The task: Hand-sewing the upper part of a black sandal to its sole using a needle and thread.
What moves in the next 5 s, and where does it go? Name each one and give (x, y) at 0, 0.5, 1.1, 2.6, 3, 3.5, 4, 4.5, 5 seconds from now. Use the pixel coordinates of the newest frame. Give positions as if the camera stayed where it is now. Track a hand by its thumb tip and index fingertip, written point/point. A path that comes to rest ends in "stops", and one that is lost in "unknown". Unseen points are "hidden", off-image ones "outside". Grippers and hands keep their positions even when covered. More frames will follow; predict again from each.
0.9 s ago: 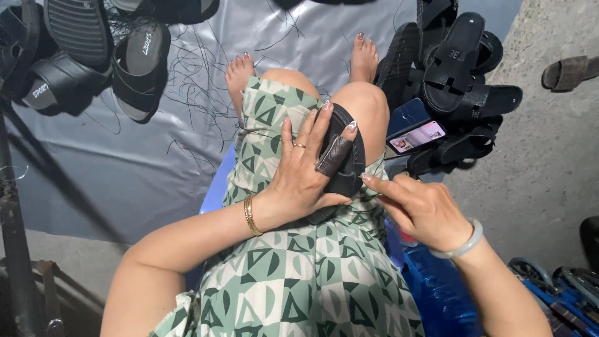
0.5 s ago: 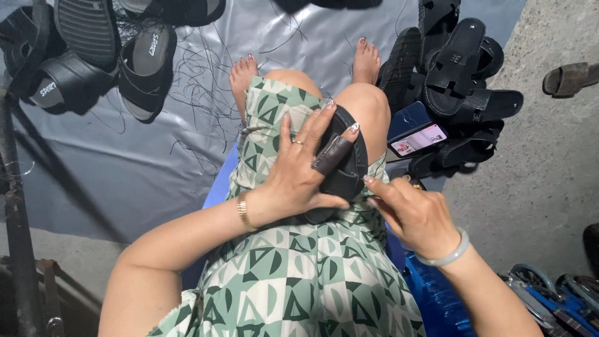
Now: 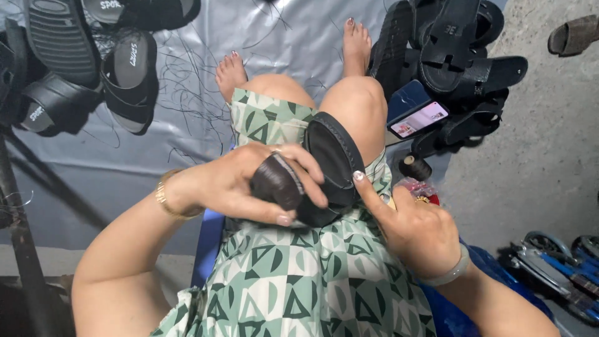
sewing awl with brass-trimmed handle: (391, 200) hidden hidden (396, 166) (471, 186) (396, 193) (411, 206) (390, 196) (428, 190)
left hand: (294, 219)/(294, 215) (340, 170)/(337, 177) (325, 151)/(315, 157) (283, 139)/(279, 142) (261, 121)/(251, 129) (264, 129)/(259, 134) (267, 131)/(261, 135) (259, 129)/(255, 135) (208, 81)/(218, 108)
right hand: (395, 204)/(361, 180) (368, 208)/(364, 181) (425, 210)/(422, 214) (374, 188)/(380, 191) (445, 178)/(449, 168) (379, 182)/(371, 178) (389, 192)/(381, 189) (383, 184)/(387, 185) (411, 176)/(408, 159)

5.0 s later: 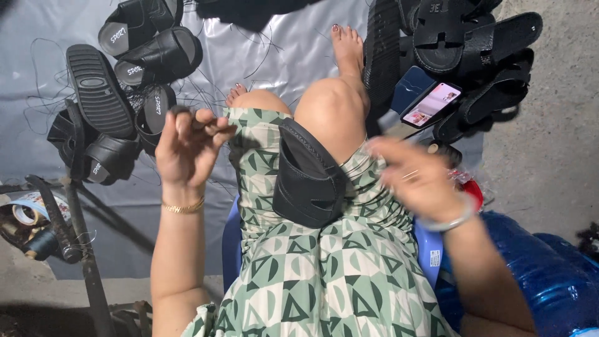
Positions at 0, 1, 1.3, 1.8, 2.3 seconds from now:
black slide sandal: (309, 175) (306, 174) (304, 174) (296, 175) (307, 186)
sewing awl with brass-trimmed handle: (410, 175) (381, 189) (379, 191) (352, 186) (390, 193)
left hand: (175, 115)/(187, 136) (318, 191)/(298, 172) (322, 188)/(291, 190) (319, 185)/(306, 189) (275, 195)/(263, 188)
right hand: (391, 164)/(383, 148) (368, 201)/(343, 181) (375, 198)/(340, 178) (340, 190)/(335, 178) (354, 200)/(345, 181)

